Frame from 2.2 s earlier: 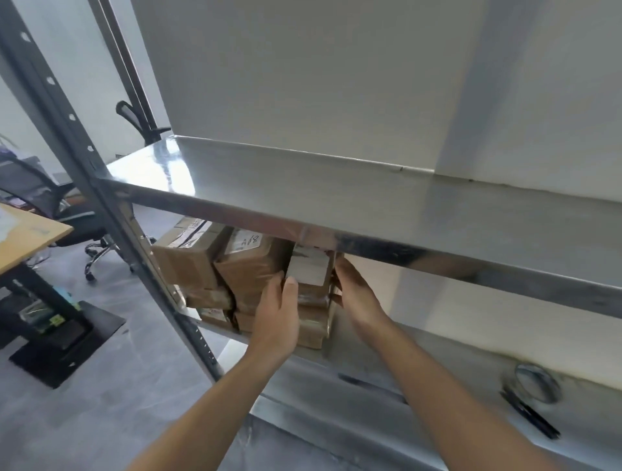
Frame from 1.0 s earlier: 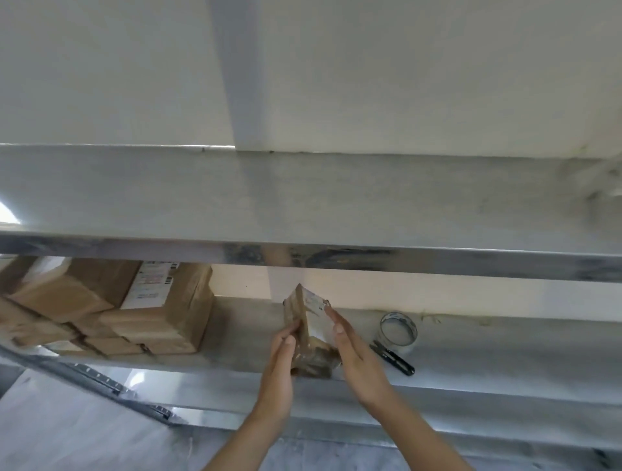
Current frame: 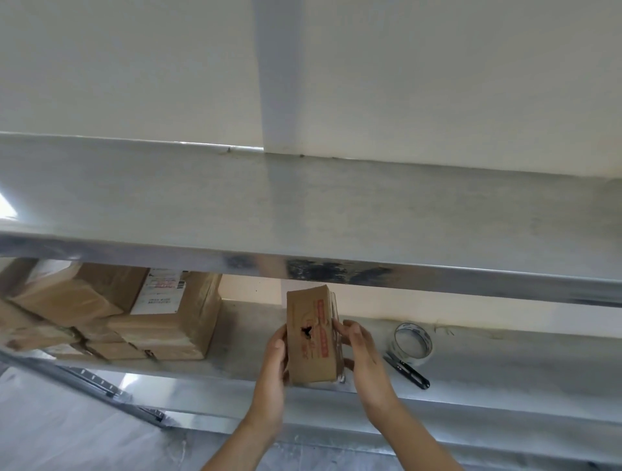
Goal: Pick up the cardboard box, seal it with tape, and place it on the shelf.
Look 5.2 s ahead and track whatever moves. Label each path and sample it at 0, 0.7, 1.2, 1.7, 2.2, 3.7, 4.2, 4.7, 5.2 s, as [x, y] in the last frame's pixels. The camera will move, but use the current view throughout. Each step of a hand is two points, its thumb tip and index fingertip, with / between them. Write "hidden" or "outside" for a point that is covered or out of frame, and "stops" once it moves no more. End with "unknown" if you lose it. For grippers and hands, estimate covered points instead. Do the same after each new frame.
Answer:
small cardboard box with red print: [313, 335] [322, 354] [324, 357] [324, 357] [324, 357] [324, 357] [321, 350] [323, 353] [318, 349]
roll of clear tape: [412, 342] [412, 342] [410, 339] [367, 322] [355, 330] [355, 351] stops
left hand: [284, 337]/[297, 323] [297, 345]/[316, 343] [278, 343]/[280, 325] [347, 333]/[335, 299] [329, 317]/[332, 326] [291, 358]/[296, 366] [332, 342]/[304, 347] [311, 338]/[298, 338] [339, 356]/[292, 321]
right hand: [355, 321]/[334, 322] [346, 331]/[322, 355] [402, 347]/[402, 351] [381, 341]/[376, 337] [361, 331]/[361, 339] [342, 342]/[362, 351] [339, 340]/[359, 353] [340, 341]/[360, 354] [341, 342]/[355, 353]

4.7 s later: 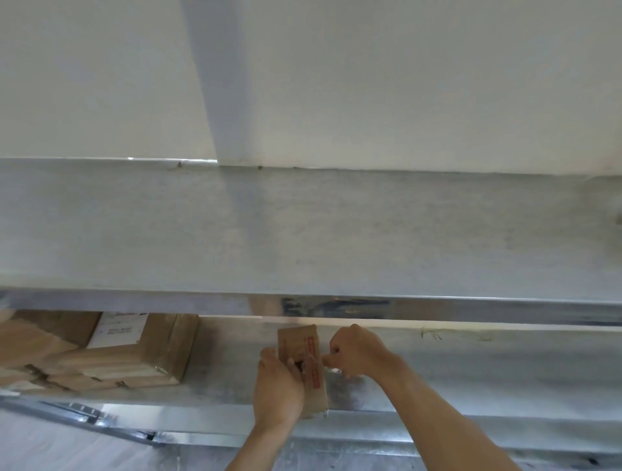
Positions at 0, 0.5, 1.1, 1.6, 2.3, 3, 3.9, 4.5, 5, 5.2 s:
small cardboard box with red print: [304, 369] [299, 365] [285, 370] [281, 358] [286, 372] [287, 377] [287, 369] [286, 372] [283, 364] [281, 371]
roll of clear tape: [340, 368] [339, 370] [321, 375] [302, 376] [334, 377] [317, 383] [331, 378] [320, 379] [320, 389] [317, 384]
left hand: [290, 355]/[277, 355] [321, 373]/[271, 337] [296, 378]/[279, 343] [300, 375]/[253, 340] [287, 382]/[273, 364] [276, 385]/[264, 342] [303, 382]/[265, 344] [286, 375]/[278, 358] [305, 375]/[268, 328] [296, 388]/[259, 333]
right hand: [321, 357]/[342, 368] [321, 358]/[335, 369] [298, 361]/[321, 370] [286, 362]/[308, 373] [313, 362]/[332, 371] [299, 372]/[317, 375] [318, 362]/[337, 373] [305, 364]/[327, 373] [300, 374]/[320, 382] [299, 370]/[318, 377]

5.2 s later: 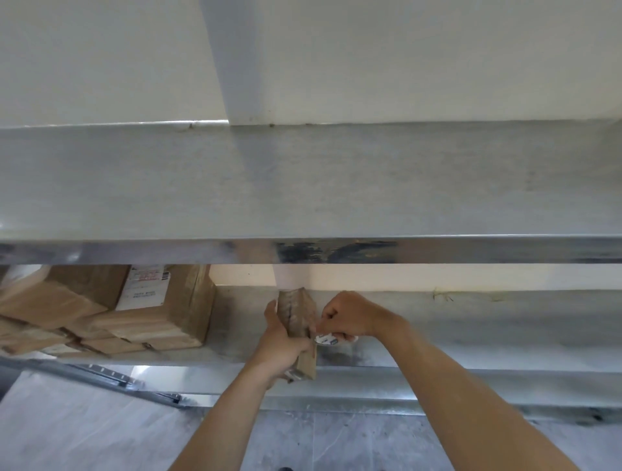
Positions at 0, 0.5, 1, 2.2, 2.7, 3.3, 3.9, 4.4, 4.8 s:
small cardboard box with red print: [298, 332] [300, 335] [305, 341] [305, 354] stops
roll of clear tape: [334, 339] [352, 336] [336, 339] [352, 334] [348, 324] [363, 324] stops
black thread snips: hidden [398, 343] hidden hidden hidden [400, 336] [396, 346] [336, 361] [335, 355]
left hand: [313, 346]/[276, 297] [305, 344]/[274, 310] [300, 350]/[270, 321] [325, 327]/[336, 324] [360, 323]/[345, 326] [356, 322]/[352, 326] stops
right hand: [315, 329]/[334, 335] [333, 322]/[352, 330] [317, 328]/[339, 334] [337, 323]/[351, 325] [348, 332]/[346, 309] [406, 346]/[415, 347] [400, 345]/[408, 361] [339, 368]/[331, 385] [338, 356]/[330, 370]

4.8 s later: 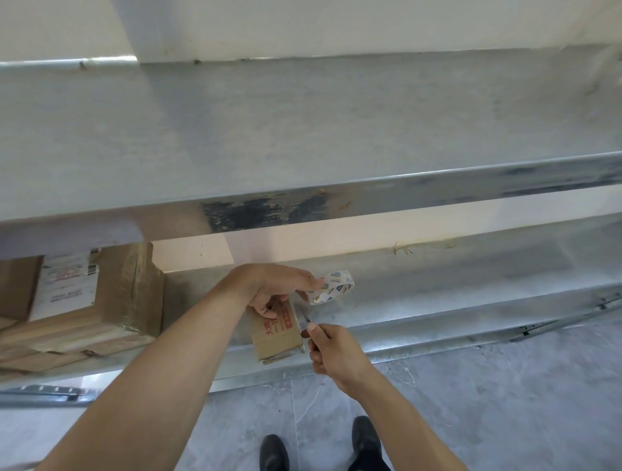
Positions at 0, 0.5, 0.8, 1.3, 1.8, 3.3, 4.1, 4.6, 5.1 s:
small cardboard box with red print: [275, 327] [275, 328] [275, 329] [277, 329] [276, 321] [276, 321] [276, 321] [276, 321] [264, 316]
roll of clear tape: [330, 286] [331, 288] [331, 288] [335, 284] [338, 284] [343, 276] [336, 267] [330, 274] [330, 274]
black thread snips: [307, 323] [303, 315] [303, 313] [359, 309] hidden hidden hidden [384, 298] [384, 298]
left hand: [324, 284]/[319, 291] [324, 284]/[319, 293] [325, 284]/[320, 292] [325, 279]/[324, 285] [333, 278]/[332, 287] [311, 272]/[314, 278] [238, 280]/[241, 296] [240, 295]/[242, 301] [251, 306]/[247, 301]
right hand: [310, 324]/[303, 340] [307, 317]/[302, 333] [308, 317]/[301, 333] [359, 312]/[361, 326] [340, 277]/[333, 252] [353, 268]/[348, 268] [333, 283]/[344, 287] [285, 296]/[297, 281] [283, 308]/[286, 303]

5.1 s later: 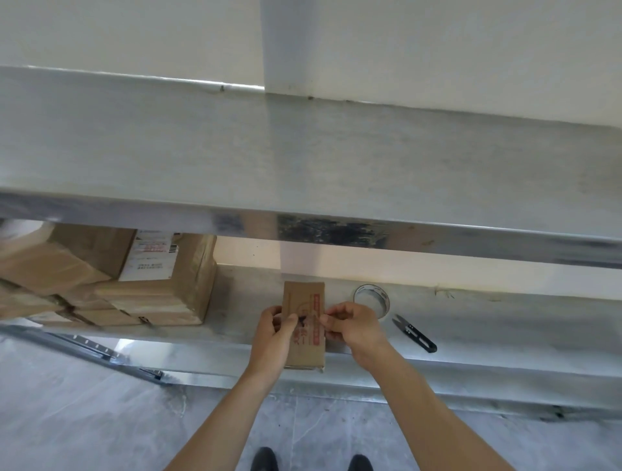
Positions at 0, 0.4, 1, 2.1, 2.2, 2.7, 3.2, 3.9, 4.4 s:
small cardboard box with red print: [303, 325] [312, 315] [324, 312] [541, 377] [616, 406] outside outside outside outside
left hand: [294, 312]/[290, 307] [310, 316]/[289, 287] [319, 314]/[303, 286] [531, 377]/[513, 344] [608, 409]/[590, 371] outside outside outside outside
right hand: [321, 321]/[325, 318] [337, 313]/[349, 305] [348, 307]/[345, 311] [558, 384]/[568, 357] outside outside outside outside outside

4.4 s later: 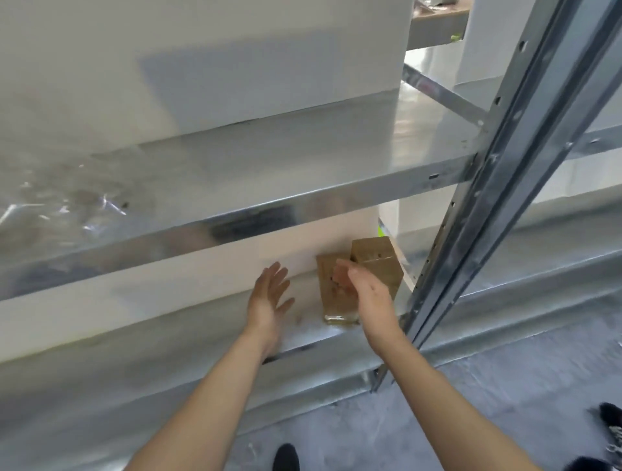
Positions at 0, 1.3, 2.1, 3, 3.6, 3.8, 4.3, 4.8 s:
left hand: [268, 271]/[280, 264] outside outside outside outside outside outside outside
right hand: [351, 272]/[337, 264] outside outside outside outside outside outside outside

